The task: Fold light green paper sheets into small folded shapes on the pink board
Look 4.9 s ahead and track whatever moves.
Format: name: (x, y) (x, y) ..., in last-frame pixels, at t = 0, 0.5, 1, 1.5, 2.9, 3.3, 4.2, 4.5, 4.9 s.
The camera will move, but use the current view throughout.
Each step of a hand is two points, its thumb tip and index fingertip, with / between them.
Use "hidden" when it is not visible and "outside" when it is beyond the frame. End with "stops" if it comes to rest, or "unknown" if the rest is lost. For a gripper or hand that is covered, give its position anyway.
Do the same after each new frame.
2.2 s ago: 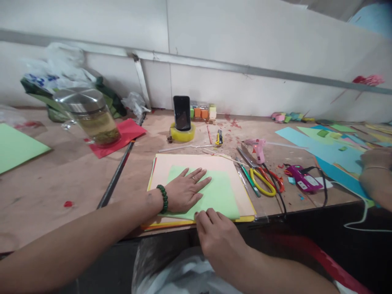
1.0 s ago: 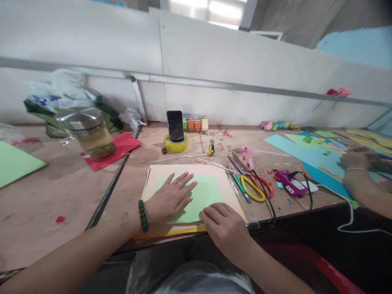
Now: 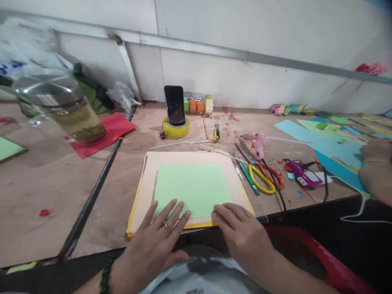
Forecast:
green utility knife: (248, 177) (248, 177) (248, 177) (248, 177) (248, 177) (248, 177) (249, 177) (274, 179) (262, 180)
left hand: (191, 251)/(192, 215) (154, 251)/(157, 219) (176, 237)/(179, 216) unknown
right hand: (222, 221)/(210, 216) (240, 216)/(223, 215) (214, 219)/(201, 214) (239, 215)/(229, 211) (212, 213)/(208, 207) (210, 208)/(208, 183) (263, 190)/(255, 190) (281, 200)/(274, 200) (279, 197)/(266, 191)

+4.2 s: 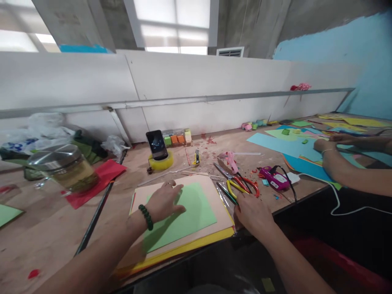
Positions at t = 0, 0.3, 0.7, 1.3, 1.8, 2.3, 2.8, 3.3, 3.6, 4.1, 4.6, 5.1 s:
light green paper sheet: (183, 215) (182, 215) (180, 216) (181, 219) (181, 218) (180, 218) (187, 219) stops
green utility knife: (228, 194) (246, 190) (235, 194) (232, 203) (229, 202) (227, 204) (244, 221) (248, 228) stops
left hand: (183, 209)/(183, 191) (185, 207)/(181, 189) (186, 207)/(182, 190) (186, 207)/(181, 190) (186, 207)/(184, 188) (189, 190)/(181, 193) (195, 191)/(192, 193) (202, 216)/(205, 198) stops
right hand: (241, 203)/(237, 204) (255, 209)/(252, 210) (251, 206)/(243, 203) (243, 209)/(238, 206) (240, 210)/(235, 206) (241, 207)/(237, 210) (247, 222)/(249, 225) (250, 228)/(250, 231) (251, 229)/(250, 232) (252, 228)/(251, 230) (256, 229)/(254, 229) (252, 228)/(245, 225)

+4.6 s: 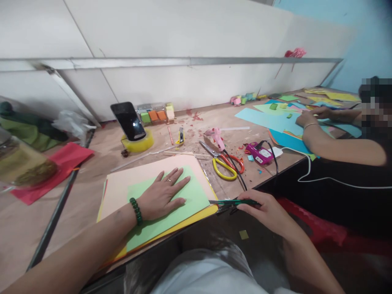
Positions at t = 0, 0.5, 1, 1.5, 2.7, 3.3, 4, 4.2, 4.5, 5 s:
green utility knife: (232, 203) (232, 203) (230, 205) (224, 208) (221, 212) (212, 218) (197, 227) (190, 233) (192, 232) (189, 235)
right hand: (239, 204)/(236, 203) (235, 204)/(229, 201) (235, 205)/(227, 203) (231, 210)/(222, 206) (228, 214)/(222, 209) (222, 219)/(222, 222) (208, 228)/(210, 231) (203, 233)/(203, 236) (203, 234)/(204, 236) (201, 237)/(201, 239)

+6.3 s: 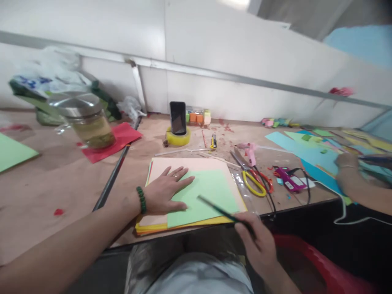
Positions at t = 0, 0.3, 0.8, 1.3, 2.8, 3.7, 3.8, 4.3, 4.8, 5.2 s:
light green paper sheet: (201, 197) (200, 201) (196, 196) (200, 203) (192, 198) (187, 204) (188, 202) (189, 199) stops
light green paper half-sheet: hidden (201, 190) (184, 162) (172, 159) (174, 145) stops
green utility knife: (222, 212) (246, 184) (240, 185) stops
left hand: (187, 207)/(194, 178) (182, 193)/(185, 168) (169, 169)/(172, 150) (154, 159)/(153, 146) (180, 198)/(177, 200) (191, 185)/(190, 184) (192, 182)/(191, 183) (197, 178)/(193, 180) (196, 175)/(194, 181) (199, 177)/(195, 182)
right hand: (238, 223)/(233, 217) (257, 192)/(252, 188) (215, 208)/(216, 184) (233, 228)/(219, 204) (210, 195)/(213, 186) (217, 199)/(215, 189) (216, 192)/(214, 183) (203, 181)/(209, 190) (201, 182)/(204, 189) (202, 184)/(204, 189)

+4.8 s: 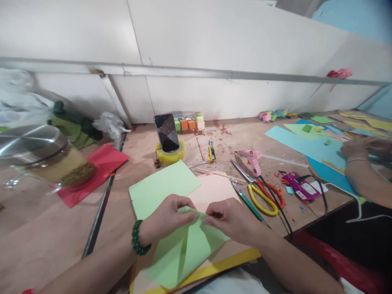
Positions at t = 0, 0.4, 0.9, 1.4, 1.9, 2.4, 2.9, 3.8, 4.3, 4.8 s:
light green paper sheet: (190, 245) (188, 245) (197, 218) (199, 220) (200, 223) (198, 218) (200, 217) (195, 225) (197, 218) (196, 219)
left hand: (197, 216)/(195, 220) (200, 219)/(197, 222) (189, 196)/(183, 205) (188, 202)/(187, 210) (194, 201)/(185, 208) (190, 201)/(181, 211) (191, 204)/(180, 212) (194, 202)/(186, 209) (192, 201)/(181, 210) (192, 203)/(181, 209)
right hand: (204, 218)/(208, 226) (206, 220)/(208, 227) (241, 196)/(239, 167) (238, 186)/(241, 174) (241, 191)/(246, 179) (244, 191)/(248, 176) (251, 189)/(256, 176) (241, 191)/(248, 177) (248, 194)/(258, 177) (254, 193)/(257, 175)

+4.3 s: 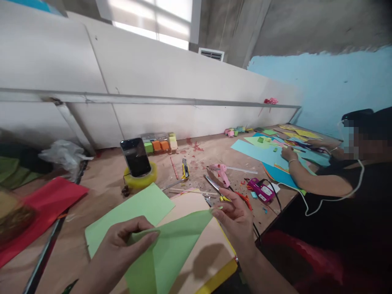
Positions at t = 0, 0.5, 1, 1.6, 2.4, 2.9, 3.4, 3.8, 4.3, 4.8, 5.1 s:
light green paper sheet: (165, 248) (165, 249) (165, 260) (165, 250) (165, 266) (165, 268) (165, 268) outside (170, 247) (172, 252) (172, 253)
left hand: (159, 230)/(149, 244) (160, 232)/(150, 242) (160, 234)/(153, 243) (157, 234)/(149, 247) (162, 235)/(153, 241) (162, 236)/(154, 241) (164, 234)/(155, 242) (170, 249)/(164, 258) outside/(192, 253) outside/(195, 272) outside/(188, 279)
right hand: (212, 209)/(220, 191) (217, 207)/(220, 189) (216, 209)/(220, 193) (215, 210)/(224, 192) (199, 226)/(201, 200) (204, 223)/(206, 201) (208, 214)/(209, 196) (184, 248)/(169, 224) (186, 235)/(177, 221) (186, 236)/(175, 218) (187, 235)/(176, 218)

